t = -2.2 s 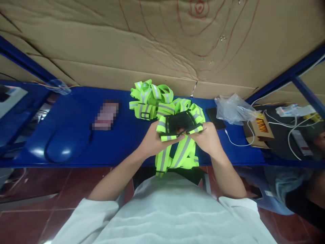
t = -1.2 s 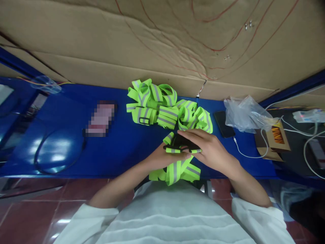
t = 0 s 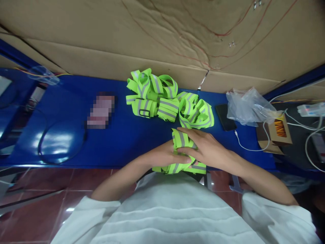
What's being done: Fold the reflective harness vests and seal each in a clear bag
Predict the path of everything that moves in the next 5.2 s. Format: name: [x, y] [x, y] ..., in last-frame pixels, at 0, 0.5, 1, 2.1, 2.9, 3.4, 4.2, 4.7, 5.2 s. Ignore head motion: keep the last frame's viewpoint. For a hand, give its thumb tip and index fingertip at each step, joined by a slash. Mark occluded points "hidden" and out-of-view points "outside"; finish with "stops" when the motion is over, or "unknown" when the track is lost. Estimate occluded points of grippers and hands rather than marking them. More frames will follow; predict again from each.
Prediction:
neon green reflective harness vest: [183, 150] [190, 153] [193, 150] [189, 147] [185, 148] [187, 144] [198, 130] [211, 118] [220, 84]
left hand: [194, 162]/[196, 158] [194, 175]/[201, 165] [196, 167]/[194, 174] [194, 161]/[194, 167] [194, 162]/[199, 155] [194, 160]/[198, 157] [181, 145]/[178, 150] [165, 146]/[173, 149] [196, 146]/[195, 119]
right hand: [179, 149]/[176, 128] [186, 135]/[190, 143] [186, 133]/[184, 132] [188, 132]/[184, 127] [182, 137]/[181, 126] [186, 126]/[185, 126] [210, 109]/[212, 106] [230, 107]/[233, 95] [229, 75]/[227, 35]

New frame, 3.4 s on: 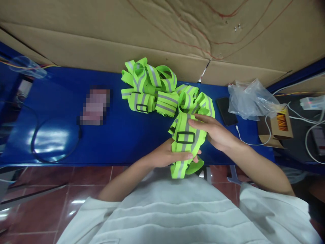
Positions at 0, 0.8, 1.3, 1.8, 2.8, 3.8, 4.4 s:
neon green reflective harness vest: [187, 141] [199, 126] [215, 113] [230, 71] [185, 140] [194, 125] [188, 124]
left hand: [195, 157]/[199, 153] [181, 141]/[178, 146] [164, 143]/[172, 147] [199, 145]/[197, 114] [191, 152]/[190, 141] [174, 156]/[185, 133] [185, 147]/[191, 117]
right hand: [186, 121]/[185, 122] [213, 103]/[214, 100] [240, 100]/[242, 86] unknown

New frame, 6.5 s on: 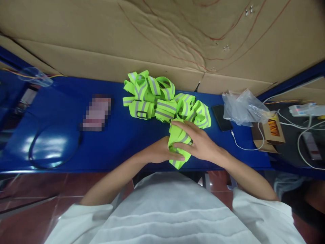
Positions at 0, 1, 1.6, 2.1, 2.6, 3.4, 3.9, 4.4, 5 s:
neon green reflective harness vest: [180, 144] [181, 147] [180, 151] [176, 160] [176, 149] [153, 142] [166, 154] [164, 149] [162, 141]
clear plastic zip bag: [247, 106] [247, 106] [247, 106] [247, 106] [247, 106] [245, 97] [179, 119] [175, 119] [175, 118]
left hand: [187, 158]/[184, 147] [182, 162]/[179, 124] [172, 162]/[193, 166] [175, 193]/[189, 161] [175, 155]/[190, 155] [143, 135]/[151, 129] [162, 151]/[171, 136] [166, 148]/[164, 134] [165, 135]/[159, 131]
right hand: [174, 146]/[171, 123] [188, 132]/[178, 137] [178, 139]/[173, 145] [175, 141]/[174, 146] [179, 138]/[175, 141] [242, 103]/[247, 100] [186, 143]/[181, 135] [183, 146]/[176, 141] [180, 145]/[175, 142]

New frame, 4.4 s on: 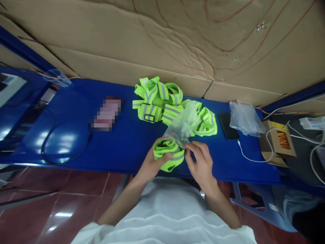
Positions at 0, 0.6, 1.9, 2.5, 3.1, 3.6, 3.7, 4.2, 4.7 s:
neon green reflective harness vest: [169, 154] [168, 146] [163, 153] [165, 154] [169, 154] [169, 150] [172, 150] [179, 142] [184, 148]
clear plastic zip bag: [183, 125] [181, 124] [185, 140] [175, 135] [172, 133] [171, 128] [173, 128] [174, 125] [160, 133]
left hand: [172, 153]/[170, 139] [171, 140]/[165, 135] [168, 146]/[170, 141] [173, 157]/[167, 145] [173, 148]/[168, 141] [169, 142]/[165, 139] [171, 143]/[169, 139] [178, 154]/[166, 132] [177, 159]/[180, 139]
right hand: [188, 153]/[182, 147] [185, 151]/[181, 148] [177, 167]/[174, 167] [183, 163]/[175, 161] [174, 162]/[171, 154] [166, 170]/[167, 150] [166, 168]/[166, 151] [183, 157]/[183, 146] [186, 151]/[190, 140]

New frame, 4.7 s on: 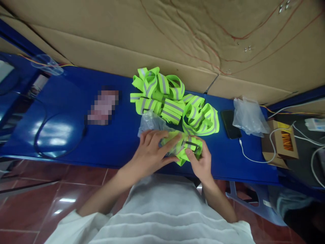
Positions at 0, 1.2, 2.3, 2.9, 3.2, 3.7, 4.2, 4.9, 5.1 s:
neon green reflective harness vest: [184, 146] [176, 148] [173, 141] [168, 144] [167, 147] [158, 151] [164, 145] [171, 152] [167, 153]
clear plastic zip bag: [158, 130] [155, 142] [155, 139] [155, 142] [156, 142] [158, 149] [165, 143] [170, 152] [168, 150]
left hand: [176, 157]/[181, 136] [173, 157]/[177, 130] [177, 151]/[186, 136] [176, 152]/[187, 137] [169, 147]/[177, 130] [172, 153]/[175, 128] [164, 139]/[168, 127] [168, 166]/[176, 140] [167, 157]/[167, 144]
right hand: [186, 149]/[191, 137] [172, 156]/[176, 134] [178, 139]/[184, 135] [179, 142]/[184, 141] [169, 158]/[162, 154] [179, 154]/[167, 147] [173, 158]/[182, 136] [182, 164]/[177, 147] [180, 164]/[179, 154]

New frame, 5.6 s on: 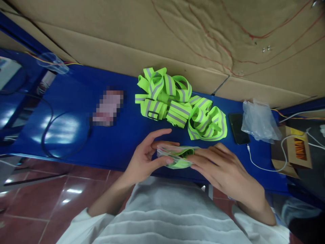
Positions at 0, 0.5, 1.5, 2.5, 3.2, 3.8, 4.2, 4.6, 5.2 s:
neon green reflective harness vest: [178, 159] [177, 164] [187, 167] [179, 162] [181, 160] [179, 165] [177, 164] [174, 158] [179, 157]
clear plastic zip bag: [177, 157] [178, 160] [187, 164] [178, 158] [179, 157] [178, 161] [176, 160] [174, 154] [178, 155]
left hand: [173, 161]/[170, 132] [174, 150]/[180, 150] [182, 158]/[183, 149] [171, 141]/[171, 146] [172, 147]/[174, 147] [179, 151]/[172, 147] [177, 151]/[170, 145] [172, 142]/[173, 143] [170, 139]/[175, 140]
right hand: [197, 166]/[187, 160] [193, 175]/[191, 171] [214, 162]/[211, 161] [191, 158]/[191, 153] [193, 150]/[193, 150] [193, 150]/[195, 155] [192, 151]/[192, 147] [197, 147]/[194, 146] [198, 142]/[199, 144]

